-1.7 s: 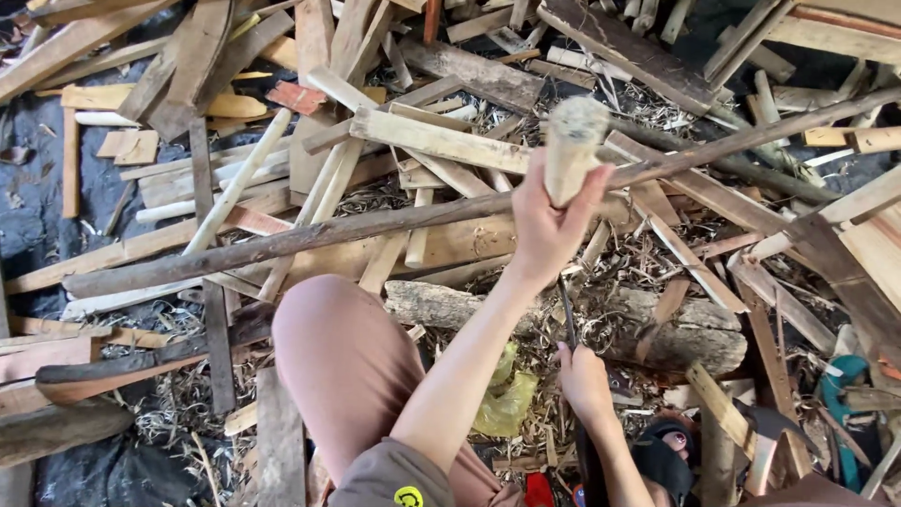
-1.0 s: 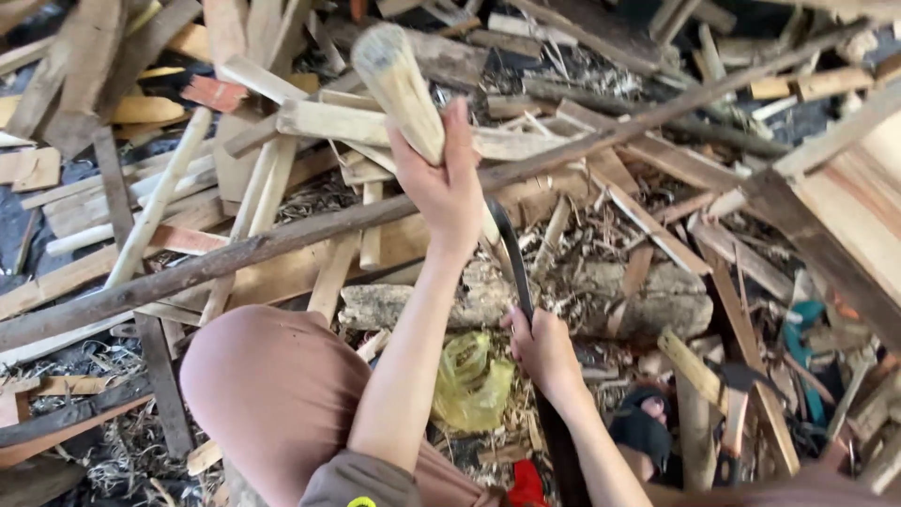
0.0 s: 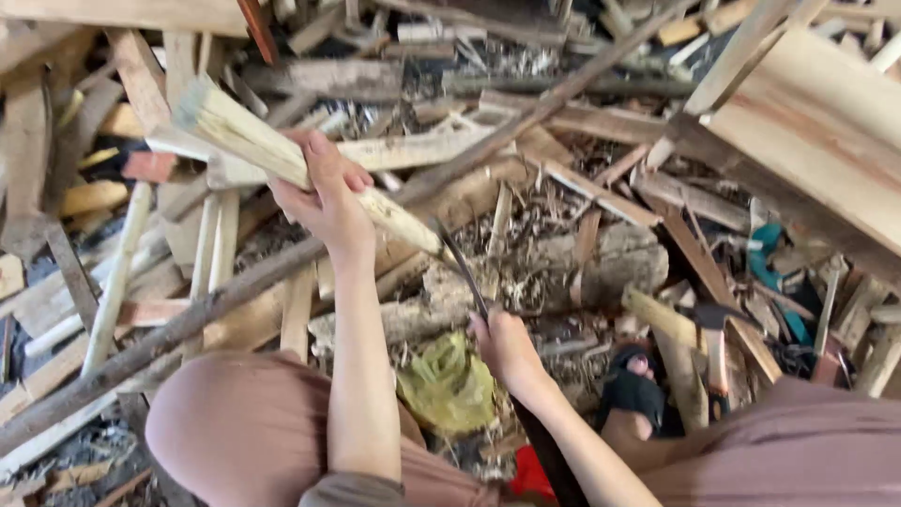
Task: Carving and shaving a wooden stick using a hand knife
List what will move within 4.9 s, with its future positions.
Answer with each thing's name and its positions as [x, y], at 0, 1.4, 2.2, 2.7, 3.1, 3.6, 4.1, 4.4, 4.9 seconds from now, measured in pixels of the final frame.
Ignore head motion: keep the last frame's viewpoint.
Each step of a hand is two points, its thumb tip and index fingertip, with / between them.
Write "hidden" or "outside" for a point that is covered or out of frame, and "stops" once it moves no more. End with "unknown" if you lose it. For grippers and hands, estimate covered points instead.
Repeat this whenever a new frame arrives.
pale tapered wooden stick: [317, 172] [314, 204] [336, 195] [327, 197] [312, 196] [316, 191] [334, 212] [338, 213] [303, 211]
long dark curved knife: [487, 318] [489, 333] [493, 334] [488, 336] [493, 332] [462, 325] [482, 333] [475, 334] [471, 330]
left hand: [306, 141]/[314, 140] [286, 167]/[296, 193] [320, 157]/[345, 181] [319, 159]/[344, 200] [304, 161]/[319, 184] [309, 164]/[318, 181] [337, 186]/[345, 204] [351, 194]/[352, 207] [318, 194]/[317, 216]
right hand: [473, 318]/[474, 342] [473, 322]/[470, 346] [478, 323]/[482, 344] [476, 326]/[473, 349] [478, 326]/[479, 343] [441, 318]/[444, 337] [472, 319]/[469, 343] [465, 323]/[468, 345] [454, 320]/[453, 345]

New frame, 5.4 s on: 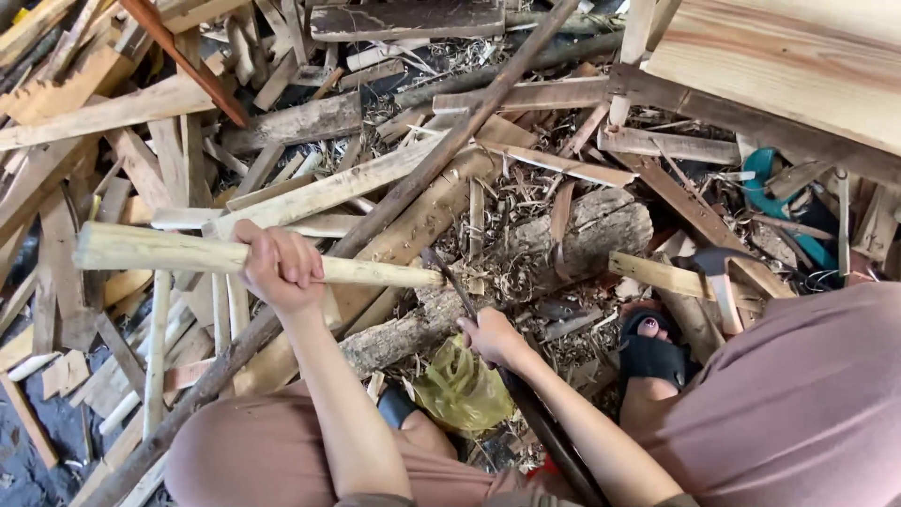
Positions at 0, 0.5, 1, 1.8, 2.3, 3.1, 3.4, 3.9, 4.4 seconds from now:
pale tapered wooden stick: [260, 261] [253, 265] [260, 265] [248, 275] [250, 276] [257, 273] stops
long dark curved knife: [479, 327] [481, 331] [482, 329] [430, 340] [420, 345] [463, 335] [485, 328] [457, 328] [472, 328]
left hand: [251, 238]/[265, 256] [226, 241]/[253, 264] [231, 231]/[266, 260] [207, 242]/[251, 269] [216, 250]/[242, 270] [216, 241]/[267, 266] [206, 235]/[253, 263] [198, 241]/[224, 250] [198, 252]/[227, 263]
right hand: [466, 321]/[470, 347] [461, 332]/[467, 346] [466, 330]/[470, 340] [409, 340]/[425, 354] [419, 354]/[416, 343] [437, 331]/[452, 348] [469, 330]/[473, 338] [438, 327]/[449, 339] [454, 330]/[464, 339]

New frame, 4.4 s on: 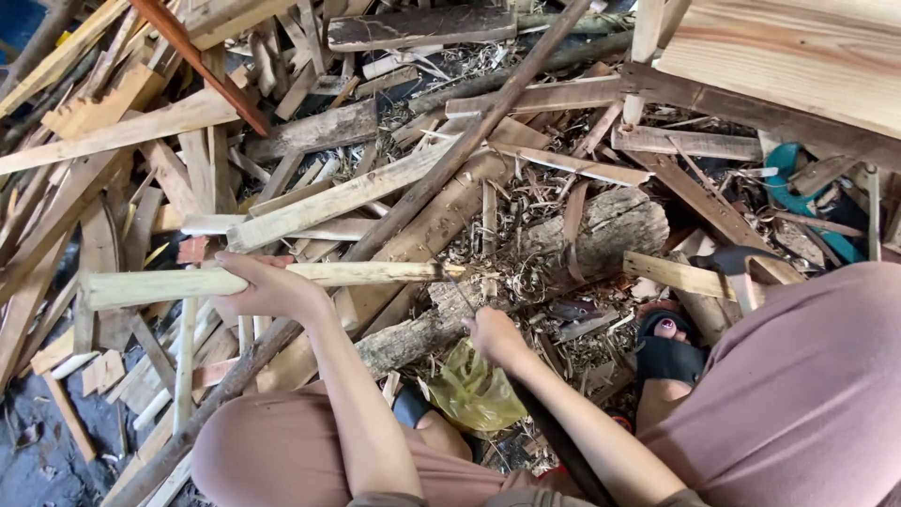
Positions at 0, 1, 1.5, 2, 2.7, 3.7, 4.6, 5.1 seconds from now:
long dark curved knife: [483, 327] [486, 333] [492, 332] [477, 337] [448, 341] [450, 334] stops
left hand: [215, 253]/[241, 264] [207, 250]/[256, 270] [243, 232]/[281, 264] [232, 236]/[274, 264] [215, 239]/[253, 263] [228, 228]/[255, 247] [242, 246]/[261, 266] [264, 251]/[276, 262]
right hand: [465, 329]/[475, 338] [469, 335]/[477, 349] [469, 332]/[479, 345] [455, 335]/[468, 348] [423, 348]/[431, 359] [429, 332]/[438, 354] [432, 335]/[431, 346] [426, 338]/[436, 362]

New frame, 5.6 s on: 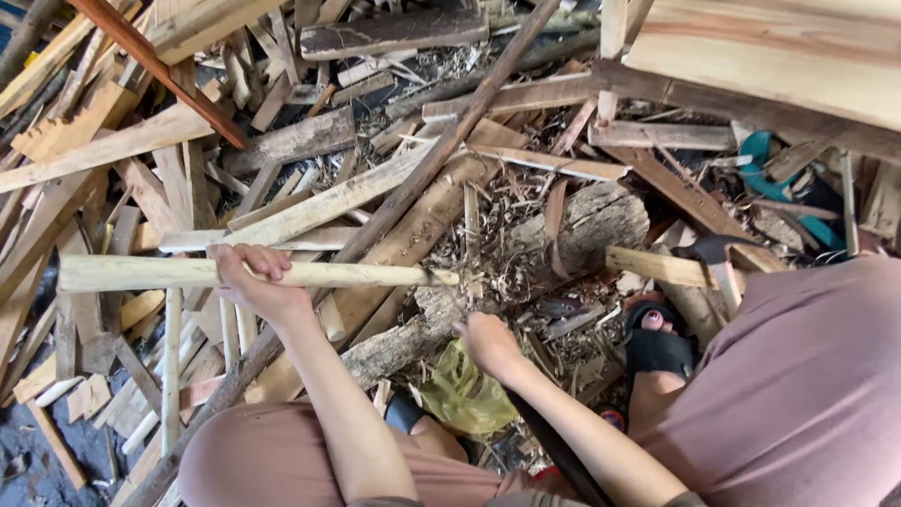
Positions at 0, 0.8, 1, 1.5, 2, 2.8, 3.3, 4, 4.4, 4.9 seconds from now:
pale tapered wooden stick: [258, 273] [244, 275] [248, 276] [250, 275] [250, 274] [267, 283] [269, 285] [271, 268] [269, 269] [286, 261]
long dark curved knife: [479, 335] [483, 324] [452, 338] [439, 337] [437, 334] [453, 340] [426, 346] [437, 333] [427, 337] [435, 328]
left hand: [219, 247]/[249, 271] [204, 248]/[238, 269] [211, 248]/[246, 271] [212, 245]/[247, 264] [221, 243]/[255, 262] [216, 256]/[261, 274] [222, 267]/[249, 273] [240, 229]/[229, 233] [244, 230]/[228, 233] [265, 239]/[243, 235]
right hand: [466, 336]/[473, 344] [467, 317]/[472, 337] [427, 336]/[437, 345] [413, 339]/[421, 353] [419, 335]/[432, 353] [430, 347]/[442, 363] [420, 349]/[426, 349] [418, 335]/[423, 361] [413, 347]/[421, 371] [416, 332]/[424, 336]

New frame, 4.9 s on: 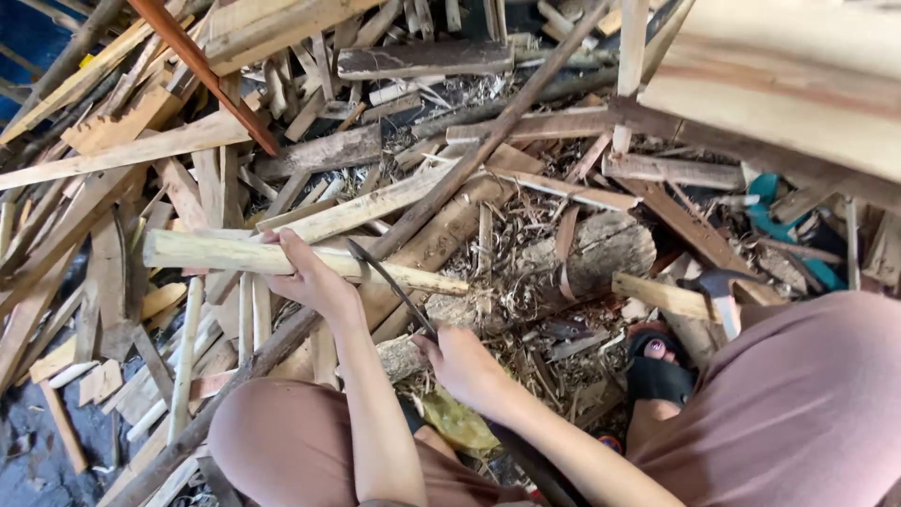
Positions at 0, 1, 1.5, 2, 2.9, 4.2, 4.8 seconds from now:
pale tapered wooden stick: [303, 261] [318, 295] [323, 304] [317, 310] [307, 315] [289, 312] [296, 304]
long dark curved knife: [438, 339] [472, 334] [479, 343] [467, 346] [456, 351] [461, 354] [476, 330]
left hand: [286, 237]/[264, 232] [318, 243]/[285, 230] [325, 249]/[288, 250] [315, 253]/[280, 258] [317, 265]/[282, 266] [294, 281]/[266, 270] [284, 296]/[283, 271]
right hand: [420, 341]/[426, 347] [464, 346]/[453, 354] [472, 355]/[469, 348] [459, 362]/[458, 350] [442, 364]/[435, 347] [452, 367]/[439, 337] [464, 337]/[466, 322]

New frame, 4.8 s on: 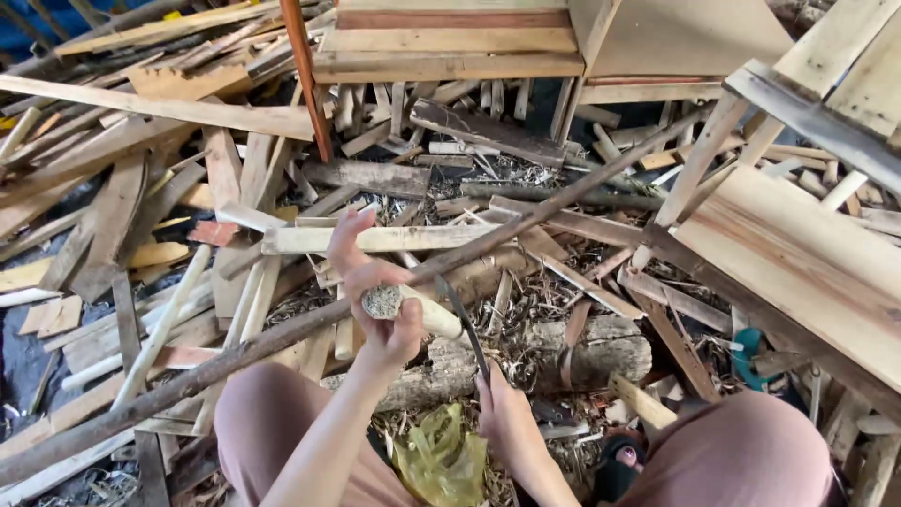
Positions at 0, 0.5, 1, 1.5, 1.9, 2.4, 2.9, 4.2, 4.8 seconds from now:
pale tapered wooden stick: [414, 308] [392, 296] [370, 286] [370, 280] [375, 279] [368, 280] [363, 286] [358, 282] [363, 291]
left hand: [414, 298]/[405, 274] [389, 277]/[372, 260] [368, 255]/[348, 237] [357, 224]/[319, 220] [374, 219]/[333, 213] [355, 221]/[318, 216] [341, 229]/[329, 227] [356, 240]/[347, 229] [360, 238]/[352, 224]
right hand: [478, 384]/[479, 370] [474, 382]/[469, 394] [462, 375]/[454, 387] [468, 373]/[460, 375] [472, 369]/[466, 367] [480, 371]/[482, 366] [474, 372]/[482, 369] [462, 374]/[451, 368] [487, 380]/[480, 392]

